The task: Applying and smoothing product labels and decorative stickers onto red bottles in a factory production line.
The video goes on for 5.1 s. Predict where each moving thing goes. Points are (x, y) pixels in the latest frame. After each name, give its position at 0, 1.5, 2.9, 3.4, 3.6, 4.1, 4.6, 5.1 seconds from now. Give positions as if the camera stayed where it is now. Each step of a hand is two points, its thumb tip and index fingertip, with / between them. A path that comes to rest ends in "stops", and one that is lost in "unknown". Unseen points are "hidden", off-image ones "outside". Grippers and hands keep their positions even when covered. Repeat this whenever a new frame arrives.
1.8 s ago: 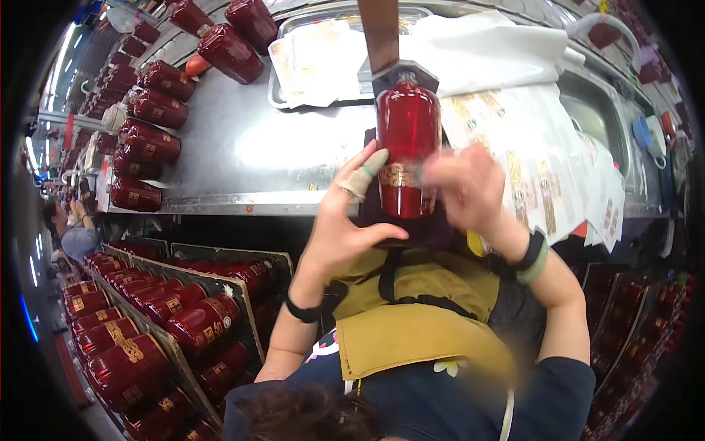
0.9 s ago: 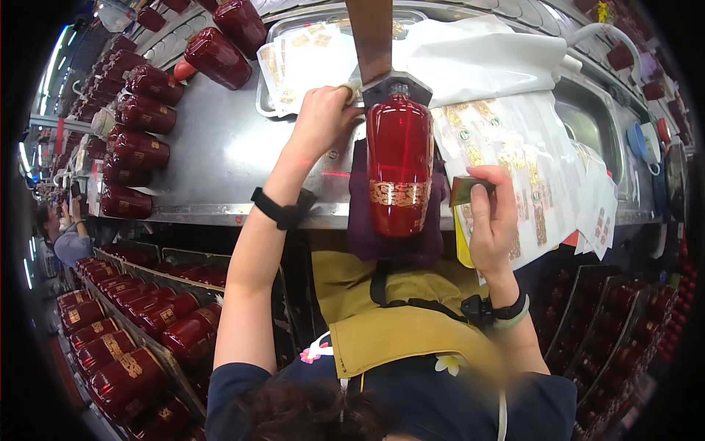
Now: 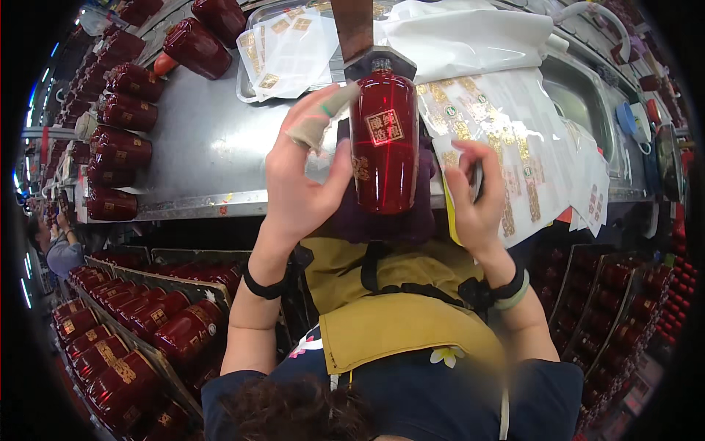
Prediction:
dark green scraper card: (474, 180) (442, 130) (441, 131) (441, 131) (438, 128) (414, 181) (413, 177) (472, 111)
left hand: (354, 146)/(356, 100) (374, 115)/(376, 113) (371, 115)/(374, 111) (373, 109)/(372, 99) (371, 108)/(371, 98) (378, 118)/(370, 95) (378, 117)/(367, 91) (374, 121)/(346, 91)
right hand: (436, 170)/(450, 145) (397, 122)/(415, 87) (397, 123)/(415, 88) (397, 128)/(414, 89) (401, 128)/(419, 89) (412, 163)/(412, 144) (408, 159)/(415, 146) (476, 98)/(471, 78)

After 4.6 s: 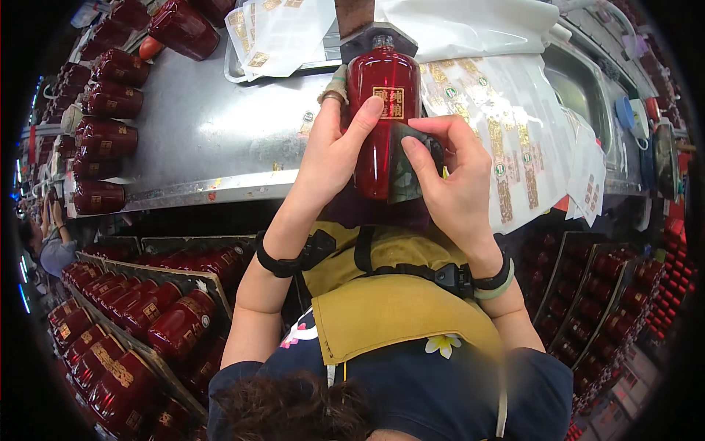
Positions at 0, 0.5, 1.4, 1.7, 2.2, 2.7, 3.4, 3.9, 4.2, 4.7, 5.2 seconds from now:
red glass bottle: (382, 121) (384, 122) (386, 122) (384, 124) (384, 118) (328, 142) (106, 183) stops
red glass bottle: (184, 29) (184, 29) (184, 29) (184, 29) (184, 29) (184, 29) (184, 29) (174, 43) (209, 81) (392, 133) (384, 123)
dark green scraper card: (413, 161) (477, 95) (392, 98) (409, 95) (372, 141) (500, 38) (476, 101) (466, 126) (449, 144) hidden hidden
left hand: (377, 97)/(364, 70) (372, 101)/(341, 69) (305, 74)/(326, 66) (365, 78)/(355, 64) (302, 94)/(339, 88) (319, 121)/(318, 97) (110, 120)/(79, 165) (194, 26)/(166, 32) (178, 66)/(201, 42) (374, 85)/(382, 97) (315, 62)/(284, 69)
right hand: (408, 142)/(416, 128) (482, 82)/(478, 61) (417, 120)/(402, 120) (429, 136)/(410, 123) (400, 139)/(379, 139) (496, 43)/(504, 29) (480, 100)/(486, 88) (472, 124)/(473, 111) (412, 164)/(421, 109) (390, 210)/(432, 111) (384, 186)/(424, 103)

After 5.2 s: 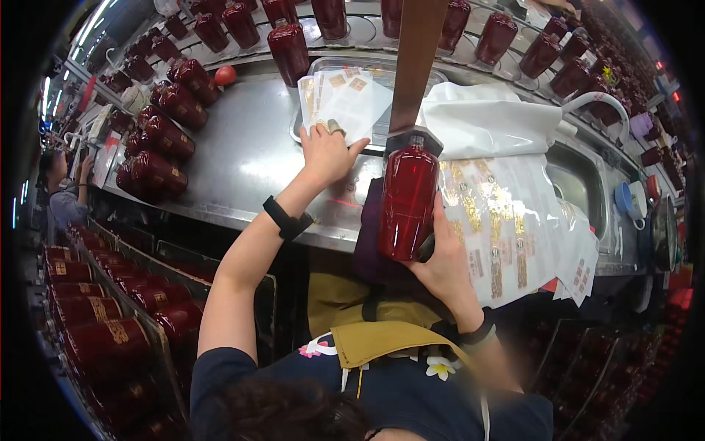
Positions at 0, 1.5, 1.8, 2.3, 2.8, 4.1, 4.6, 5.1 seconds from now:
dark green scraper card: hidden (421, 243) (424, 243) (413, 258) (427, 250) (453, 189) (457, 196) (455, 196)
square gold character sticker: hidden (368, 152) (354, 128) (353, 121) (382, 146) (413, 188) stops
left hand: (362, 141)/(335, 138) (359, 156)/(360, 122) (347, 135)/(350, 109) (343, 123)/(341, 93) (368, 154)/(365, 120) (401, 175)/(400, 164) (389, 160)/(403, 169) (389, 164)/(395, 156)
right hand: (398, 252)/(440, 190) (391, 248)/(439, 186) (395, 247)/(442, 187) (394, 255)/(417, 196) (403, 263)/(417, 203) (418, 181)/(433, 155) (432, 182)/(440, 159) (431, 181)/(439, 162)

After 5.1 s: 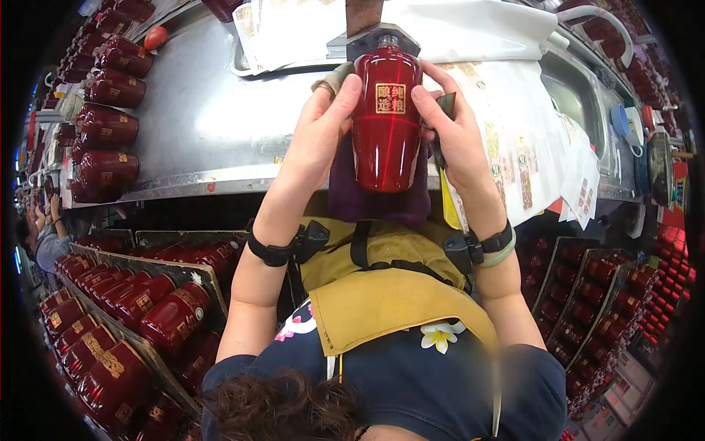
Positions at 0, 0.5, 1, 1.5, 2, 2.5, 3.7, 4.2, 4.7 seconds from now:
dark green scraper card: (444, 108) (443, 108) (443, 108) (443, 109) (443, 108) (444, 108) (368, 34) (412, 70) (543, 119)
square gold character sticker: (390, 98) (390, 99) (391, 99) (391, 100) (391, 101) (390, 101) (391, 102) (390, 104) (374, 97)
left hand: (353, 76)/(361, 69) (377, 90)/(361, 70) (378, 90)/(363, 70) (372, 88)/(364, 73) (386, 101)/(367, 75) (388, 102)/(368, 75) (313, 57)/(362, 65) (367, 74)/(367, 66) (400, 190)/(405, 138)
right hand: (412, 91)/(418, 69) (400, 97)/(418, 68) (399, 98)/(416, 67) (403, 96)/(417, 68) (400, 100)/(417, 70) (401, 99)/(417, 69) (388, 51)/(381, 36) (431, 93)/(418, 83) (520, 115)/(529, 115)

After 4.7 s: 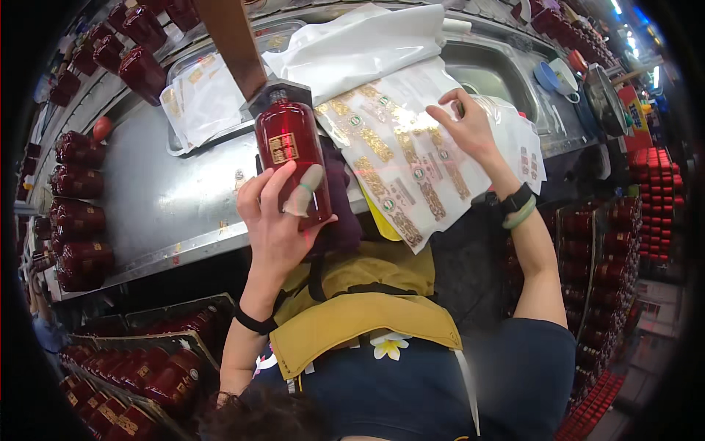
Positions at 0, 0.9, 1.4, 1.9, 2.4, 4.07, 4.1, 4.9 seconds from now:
dark green scraper card: (455, 109) hidden hidden (360, 173) (360, 167) stops
gold band label with round emblem: (448, 162) (446, 118) (406, 148) (294, 207) (296, 187) (304, 184) stops
left hand: (332, 221)/(317, 175) (314, 220)/(263, 172) (308, 221)/(266, 172) (270, 219)/(275, 188) (277, 189)/(274, 169) (275, 190)/(269, 172) stops
right hand: (431, 114)/(441, 110) (463, 96)/(462, 86) (409, 127)/(414, 130) (321, 196)/(325, 191) (328, 178)/(340, 174) (334, 174)/(336, 174) stops

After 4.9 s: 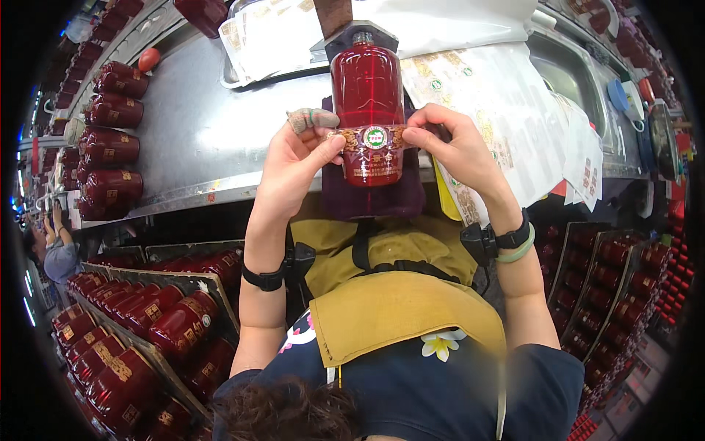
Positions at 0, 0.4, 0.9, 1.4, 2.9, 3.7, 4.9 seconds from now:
dark green scraper card: (436, 132) (438, 132) (439, 132) (378, 136) (439, 145) (437, 138) (430, 129)
gold band label with round emblem: (374, 139) (375, 138) (376, 139) (365, 139) (388, 138) (360, 140) (363, 143)
left hand: (339, 138)/(334, 119) (340, 139)/(334, 120) (341, 137)/(327, 107) (382, 148)/(330, 85) (335, 148)/(314, 117) (382, 179)/(339, 115) (356, 136)/(327, 98)
right hand: (407, 135)/(410, 137) (404, 135)/(407, 134) (404, 135)/(410, 130) (409, 128)/(387, 116) (392, 184)/(421, 87) (385, 152)/(407, 95) (442, 121)/(433, 100)

